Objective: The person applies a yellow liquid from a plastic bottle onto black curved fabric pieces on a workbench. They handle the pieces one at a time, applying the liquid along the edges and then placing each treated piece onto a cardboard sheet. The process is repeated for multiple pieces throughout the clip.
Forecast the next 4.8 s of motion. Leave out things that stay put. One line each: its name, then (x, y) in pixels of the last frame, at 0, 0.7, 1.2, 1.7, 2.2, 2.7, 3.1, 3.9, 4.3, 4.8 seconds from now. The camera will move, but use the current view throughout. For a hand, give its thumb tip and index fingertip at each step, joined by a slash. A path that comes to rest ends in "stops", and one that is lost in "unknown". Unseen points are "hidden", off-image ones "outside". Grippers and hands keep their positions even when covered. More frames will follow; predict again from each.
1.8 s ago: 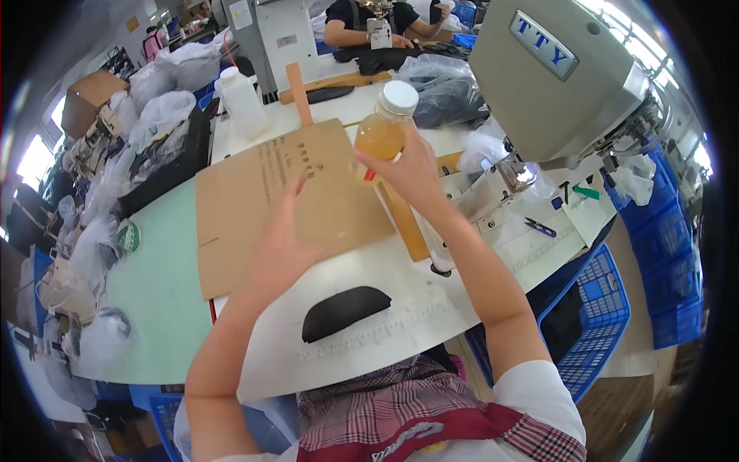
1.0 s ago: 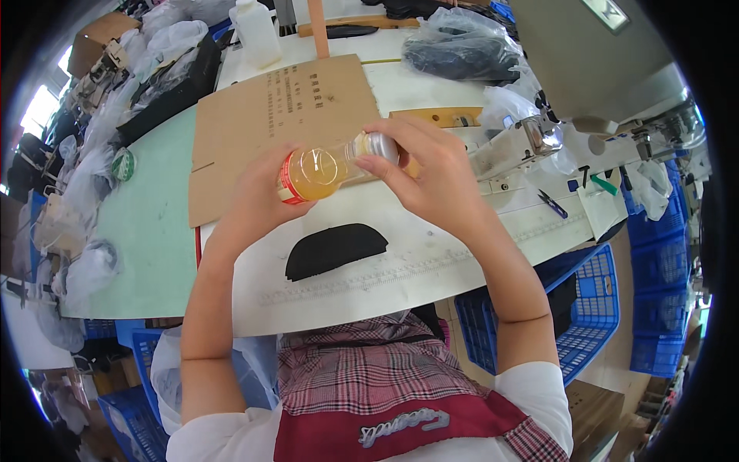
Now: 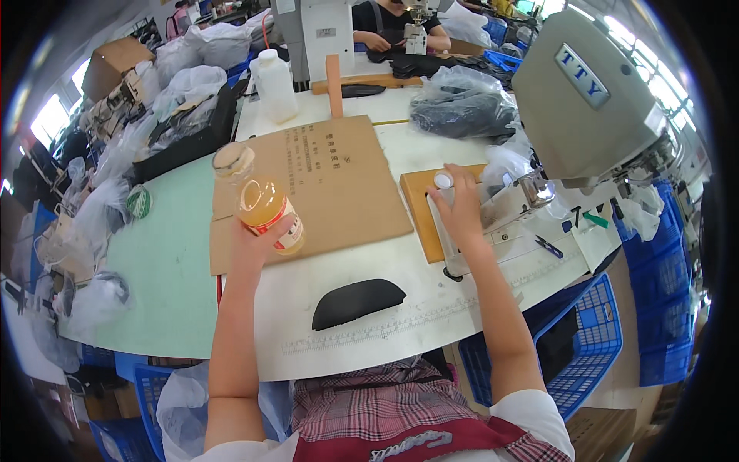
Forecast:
plastic bottle of yellow liquid: (262, 204) (404, 248) (461, 266) (498, 259) (462, 255) (425, 222) (361, 241) (404, 243) (489, 223) (361, 240)
left hand: (293, 221)/(270, 195) (416, 272)/(405, 231) (469, 291)/(455, 251) (355, 316)/(348, 272) (341, 294)/(327, 255) (311, 291)/(306, 297) (314, 295)/(309, 299) (320, 293)/(314, 299) stops
right hand: (432, 191)/(450, 167) (444, 290)/(426, 242) (517, 292)/(487, 239) (545, 269)/(506, 231) (514, 250)/(454, 216) (409, 247)/(420, 204) (327, 299)/(337, 264) (371, 298)/(377, 257) (457, 247)/(476, 211) (330, 293)/(339, 260)

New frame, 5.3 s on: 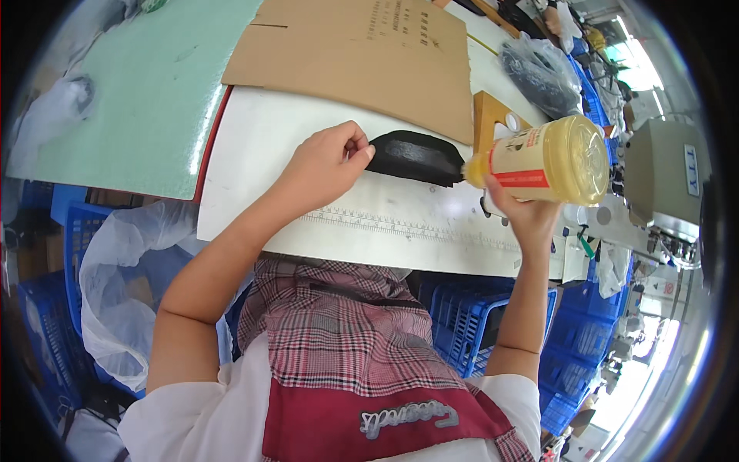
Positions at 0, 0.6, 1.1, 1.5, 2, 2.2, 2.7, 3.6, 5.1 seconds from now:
plastic bottle of yellow liquid: (540, 162) (555, 140) (519, 116) (477, 98) (549, 155) (570, 172) (554, 197) (505, 229) (499, 227)
black curved fabric piece: (416, 156) (416, 156) (416, 156) (416, 156) (416, 156) (416, 156) (416, 156) (416, 156) (433, 156)
left hand: (367, 152)/(356, 155) (365, 136)/(350, 132) (371, 153)/(353, 155) (370, 150)/(359, 153) (366, 150)/(353, 156) (365, 150)/(352, 155) (369, 150)/(355, 153) (377, 164)/(383, 132) (406, 142)/(395, 138)
right hand: (488, 177)/(518, 149) (528, 147)/(532, 132) (462, 138)/(473, 115) (411, 140)/(432, 107) (503, 171)/(521, 156) (520, 177)/(537, 162) (515, 205)/(536, 184) (525, 243)/(508, 208) (521, 241)/(502, 206)

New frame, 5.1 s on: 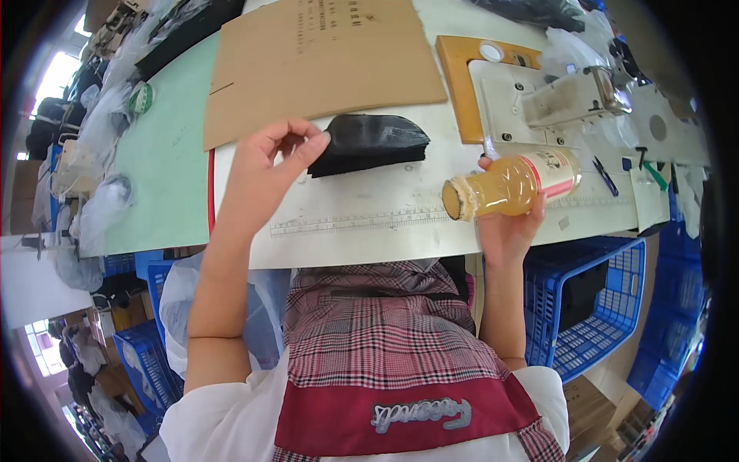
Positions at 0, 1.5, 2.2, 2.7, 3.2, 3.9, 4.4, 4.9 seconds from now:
plastic bottle of yellow liquid: (516, 185) (522, 197) (540, 149) (408, 66) (404, 91) (364, 77) (570, 128) (533, 189)
black curved fabric piece: (374, 136) outside hidden hidden hidden hidden hidden hidden
left hand: (325, 139)/(323, 138) outside (316, 161)/(315, 157) (329, 157)/(329, 153) (333, 157)/(332, 152) (332, 158)/(331, 155) (324, 159)/(325, 151) (342, 171)/(320, 136)
right hand: (548, 195)/(514, 157) (551, 210)/(517, 171) (565, 163)/(530, 115) (351, 142)/(378, 90) (358, 164)/(366, 112) (324, 148)/(338, 105) (553, 138)/(552, 111) (562, 193)/(529, 159)

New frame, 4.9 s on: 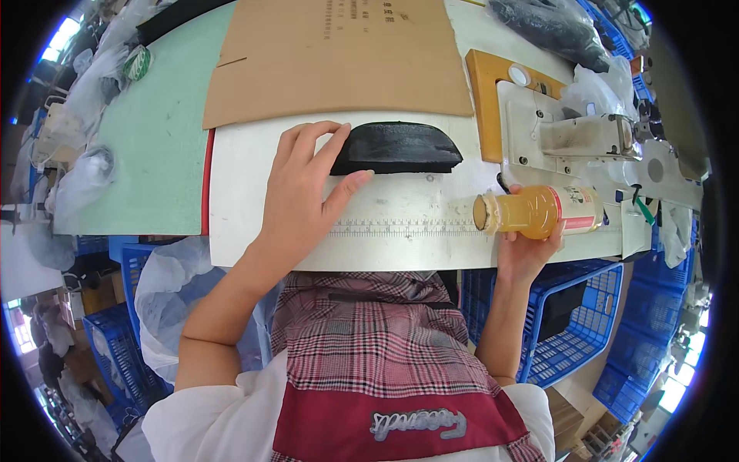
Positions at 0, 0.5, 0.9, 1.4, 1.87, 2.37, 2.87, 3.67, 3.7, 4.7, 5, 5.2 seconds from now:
plastic bottle of yellow liquid: (540, 211) (538, 214) (537, 213) (537, 215) (539, 216) (537, 217) (538, 216) (537, 216) (538, 216) (525, 218) (524, 212) (524, 208)
black curved fabric piece: (396, 144) (396, 144) (396, 144) (396, 144) (406, 143) (407, 143) (408, 144) (446, 114) (453, 112) (404, 114) (400, 59) outside
left hand: (366, 174)/(344, 132) (348, 166)/(343, 134) (347, 164)/(340, 134) (349, 156)/(341, 122) (392, 166)/(386, 119) (389, 168)/(386, 119) (391, 169)/(386, 118) (404, 109)/(401, 110) (406, 105)/(402, 107) (351, 77)/(379, 85) (335, 22)/(370, 27) outside
right hand: (567, 219)/(538, 183) (565, 224)/(534, 183) (564, 226)/(532, 184) (563, 231)/(530, 186) (561, 234)/(532, 188) (561, 235)/(532, 188) (559, 233)/(528, 187) (557, 234)/(523, 186) (558, 234)/(523, 186) (556, 240)/(514, 183) (551, 236)/(505, 180) (545, 228)/(505, 183)

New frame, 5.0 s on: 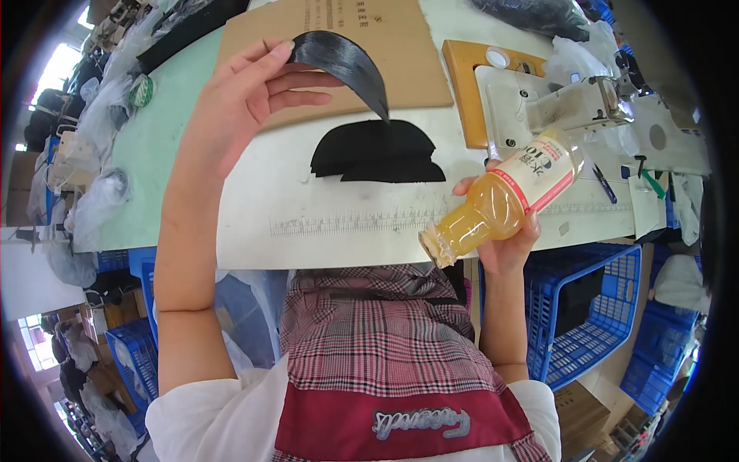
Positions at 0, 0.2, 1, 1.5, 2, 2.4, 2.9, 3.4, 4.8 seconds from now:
plastic bottle of yellow liquid: (508, 194) (512, 191) (512, 196) (514, 202) (511, 195) (494, 196) (513, 184) (489, 157) (376, 108)
black curved fabric piece: (350, 62) (342, 8) (396, 1) hidden hidden hidden hidden hidden hidden
black curved fabric piece: (372, 143) (372, 143) (372, 143) (372, 143) (372, 143) (372, 143) (371, 142) (376, 144) (339, 155)
left hand: (283, 43)/(320, 39) outside/(336, 2) outside/(367, 3) (364, 5)/(354, 11) (335, 200)/(325, 188) (353, 191)/(343, 193) (325, 168)/(313, 173) (329, 156)/(316, 164) (333, 162)/(330, 165)
right hand: (538, 215)/(487, 165) (535, 209)/(492, 168) (537, 218)/(505, 174) (542, 216)/(498, 174) (551, 199)/(506, 163) (529, 187)/(475, 167) (560, 170)/(481, 147) (525, 135)/(462, 127) (322, 181)/(325, 135)

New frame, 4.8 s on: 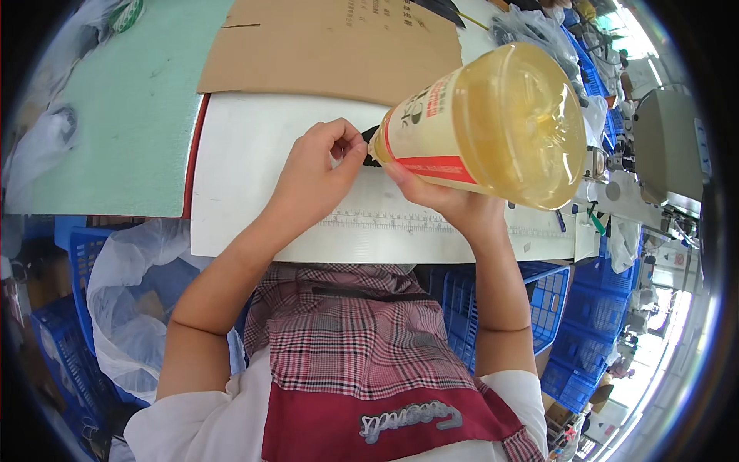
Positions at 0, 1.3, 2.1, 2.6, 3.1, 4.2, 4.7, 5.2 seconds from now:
plastic bottle of yellow liquid: (479, 127) (549, 160) (523, 218) (522, 222) (523, 223) (535, 136) (474, 132) (569, 172)
black curved fabric piece: (371, 144) (371, 144) (518, 94) (458, 35) (444, 27) (455, 34) stops
left hand: (364, 150)/(355, 152) (361, 147)/(352, 155) (499, 59)/(502, 71) (434, 19)/(429, 21) (399, 13)/(389, 12) (359, 145)/(360, 136) stops
right hand: (388, 173)/(408, 127) (488, 170)/(523, 144) (535, 228)/(513, 195) (529, 237)/(507, 199) (532, 240)/(511, 201) (487, 154)/(498, 125) (402, 179)/(423, 130) (538, 170)/(552, 153)

